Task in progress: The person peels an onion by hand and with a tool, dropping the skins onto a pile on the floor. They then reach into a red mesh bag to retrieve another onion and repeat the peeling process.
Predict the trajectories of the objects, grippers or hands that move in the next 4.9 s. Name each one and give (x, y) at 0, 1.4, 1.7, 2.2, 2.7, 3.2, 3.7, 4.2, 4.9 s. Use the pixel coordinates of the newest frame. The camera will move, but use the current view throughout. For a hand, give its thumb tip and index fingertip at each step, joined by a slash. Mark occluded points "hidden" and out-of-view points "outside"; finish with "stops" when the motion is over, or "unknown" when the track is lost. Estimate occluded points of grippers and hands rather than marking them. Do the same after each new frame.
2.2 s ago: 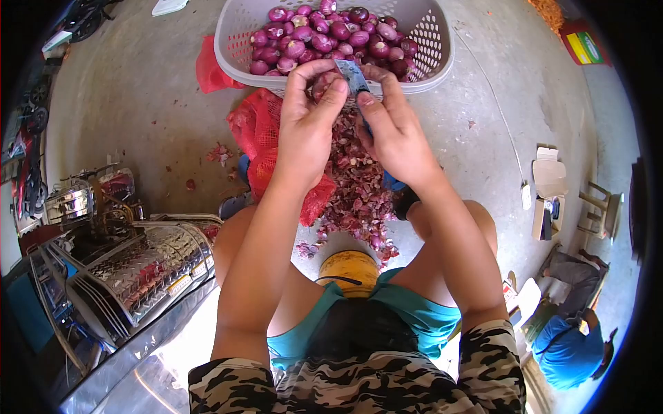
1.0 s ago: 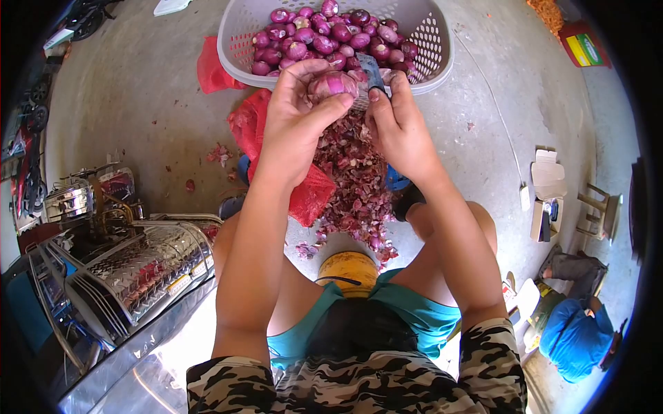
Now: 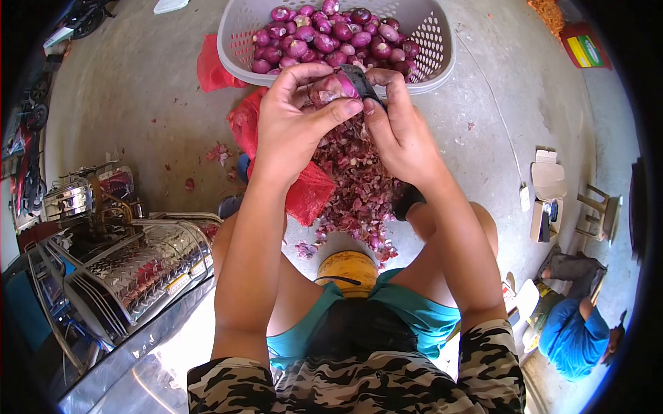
utility knife with blue handle: (368, 93) (379, 88) (385, 83) (372, 93) (390, 84) (371, 94) (364, 97) stops
left hand: (356, 103)/(328, 72) (356, 107)/(333, 70) (351, 103)/(322, 54) (359, 114)/(342, 67) (351, 105)/(337, 65) (309, 77)/(315, 56) (343, 90)/(324, 65) (345, 92)/(324, 66) (347, 99)/(321, 62)
right hand: (367, 107)/(373, 80) (371, 100)/(380, 83) (376, 92)/(383, 77) (373, 102)/(369, 80) (383, 93)/(384, 84) (373, 104)/(380, 87) (361, 110)/(375, 81) (362, 104)/(377, 81) (367, 102)/(372, 88)

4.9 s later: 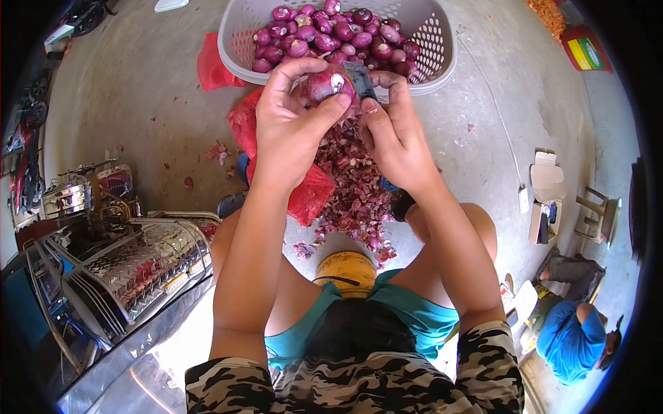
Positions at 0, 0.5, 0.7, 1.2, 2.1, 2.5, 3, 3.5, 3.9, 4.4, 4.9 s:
red onion: (327, 88) (321, 78) (323, 83) (315, 80) (296, 74) (315, 77) (317, 78) (337, 87) (329, 85) (322, 82) (317, 87)
utility knife with blue handle: (367, 93) (372, 90) (367, 90) (364, 92) (369, 90) (358, 94) (367, 87) (373, 87) (386, 85) (384, 85) (358, 94)
left hand: (348, 99)/(323, 61) (332, 90)/(314, 52) (328, 86)/(317, 54) (300, 72)/(310, 57) (293, 73)/(277, 57) (327, 85)/(295, 63) (332, 89)/(297, 62) (351, 101)/(318, 69) (305, 75)/(316, 54) (327, 85)/(323, 72) (343, 107)/(323, 64)
right hand: (368, 102)/(373, 88) (372, 107)/(375, 99) (373, 107)/(371, 93) (372, 106)/(369, 90) (368, 105)/(371, 95) (358, 106)/(364, 87) (364, 96)/(369, 85) (367, 89)/(364, 84) (378, 83)/(377, 89) (374, 89)/(374, 90) (363, 108)/(368, 85)

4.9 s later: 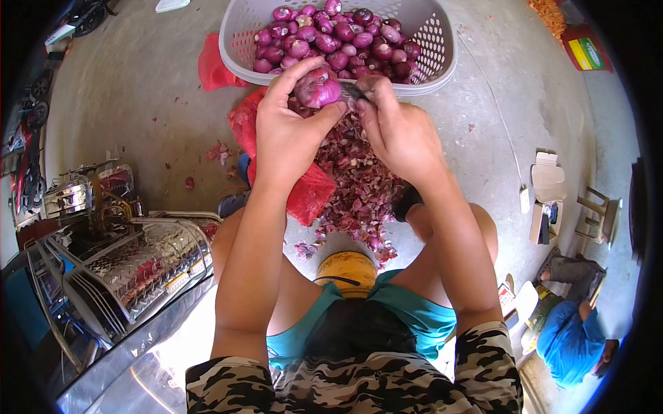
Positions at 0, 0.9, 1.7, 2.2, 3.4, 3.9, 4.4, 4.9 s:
red onion: (317, 87) (321, 87) (324, 83) (325, 106) (326, 92) (336, 97) (324, 89) (326, 86)
utility knife with blue handle: (358, 94) (357, 91) (368, 90) (359, 104) (358, 100) (377, 90) (362, 99) (377, 92)
left hand: (343, 107)/(323, 64) (341, 104)/(307, 63) (345, 101)/(312, 49) (334, 125)/(319, 79) (343, 115)/(318, 67) (354, 119)/(328, 70) (346, 108)/(312, 65) (331, 103)/(310, 61)
right hand: (363, 109)/(367, 85) (356, 104)/(363, 81) (363, 98)/(369, 81) (362, 115)/(373, 90) (356, 111)/(364, 86) (368, 96)/(375, 82) (361, 109)/(371, 84) (369, 98)/(376, 84)

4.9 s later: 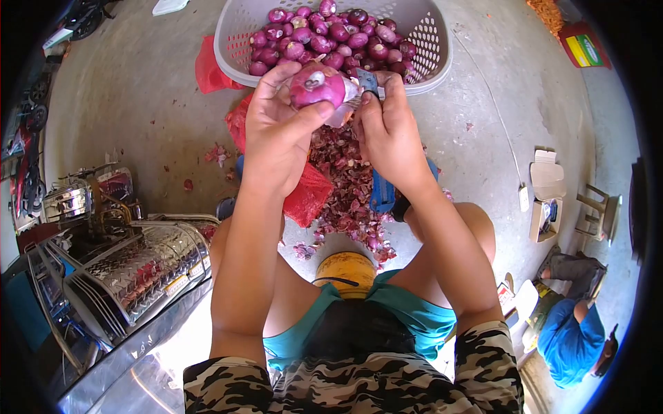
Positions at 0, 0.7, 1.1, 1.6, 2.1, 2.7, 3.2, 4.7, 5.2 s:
utility knife with blue handle: (370, 92) (357, 95) (352, 99) (357, 93) (361, 98) (361, 100) (354, 110) (354, 119) (354, 112)
left hand: (322, 105)/(301, 64) (314, 94)/(298, 60) (315, 94)/(300, 61) (319, 97)/(301, 63) (294, 92)/(295, 59) (306, 98)/(303, 60) (305, 100)/(305, 61) (297, 87)/(307, 59) (300, 89)/(310, 63)
right hand: (362, 99)/(369, 85) (355, 109)/(357, 79) (346, 108)/(353, 69) (353, 105)/(359, 73) (358, 107)/(363, 66) (362, 108)/(363, 71) (348, 119)/(355, 76) (348, 132)/(352, 81) (342, 128)/(348, 81)

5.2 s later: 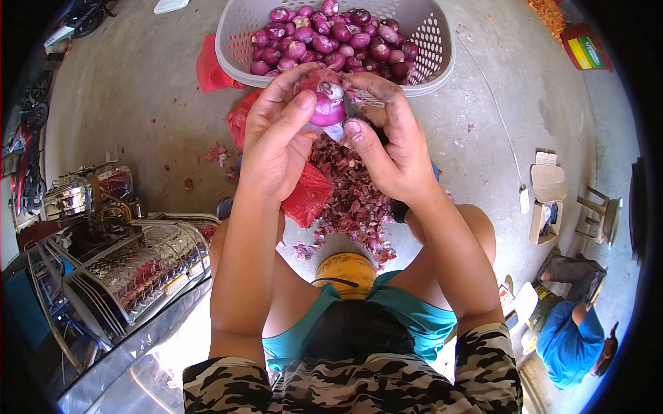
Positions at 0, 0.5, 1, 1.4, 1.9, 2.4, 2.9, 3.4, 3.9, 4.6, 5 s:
utility knife with blue handle: (356, 114) (357, 110) (357, 122) (356, 114) (360, 106) (378, 110) (354, 116) (362, 102) (371, 104) (364, 102) (368, 97)
left hand: (302, 90)/(312, 64) (308, 96)/(313, 66) (303, 93)/(311, 63) (304, 94)/(312, 64) (301, 94)/(315, 65) (298, 92)/(308, 61) (301, 93)/(305, 60) (296, 92)/(306, 60) (282, 91)/(292, 55) (295, 95)/(304, 57) (296, 96)/(304, 56)
right hand: (345, 130)/(351, 82) (346, 125)/(350, 87) (346, 134)/(362, 87) (347, 130)/(357, 94) (357, 120)/(360, 88) (370, 110)/(377, 75) (346, 129)/(355, 94) (360, 112)/(364, 86) (365, 112)/(375, 74) (363, 112)/(365, 82) (370, 102)/(370, 80)

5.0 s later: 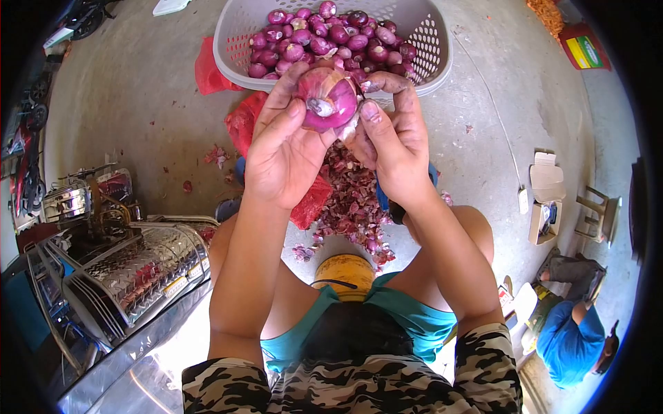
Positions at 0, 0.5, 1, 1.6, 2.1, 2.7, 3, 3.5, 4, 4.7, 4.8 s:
red onion: (326, 99) (313, 99) (314, 104) (322, 111) (319, 112) (323, 115) (320, 114) (317, 113) (319, 112) (316, 106) (316, 107)
utility knife with blue handle: (364, 100) (350, 122) (351, 124) (354, 114) (350, 123) (354, 116) (369, 101) (349, 120) (361, 110) (351, 118) (351, 117)
left hand: (291, 100)/(300, 59) (286, 92)/(296, 64) (285, 90)/(301, 67) (294, 97)/(313, 73) (303, 96)/(312, 73) (300, 98)/(318, 74) (293, 98)/(310, 70) (296, 100)/(308, 70) (287, 95)/(308, 68) (280, 91)/(302, 65) (280, 90)/(301, 65)
right hand: (365, 105)/(365, 83) (345, 134)/(357, 83) (342, 142)/(348, 96) (351, 124)/(350, 85) (348, 137)/(346, 93) (353, 130)/(349, 97) (363, 117)/(363, 83) (345, 135)/(349, 96) (357, 121)/(360, 88) (346, 132)/(350, 95) (346, 130)/(350, 95)

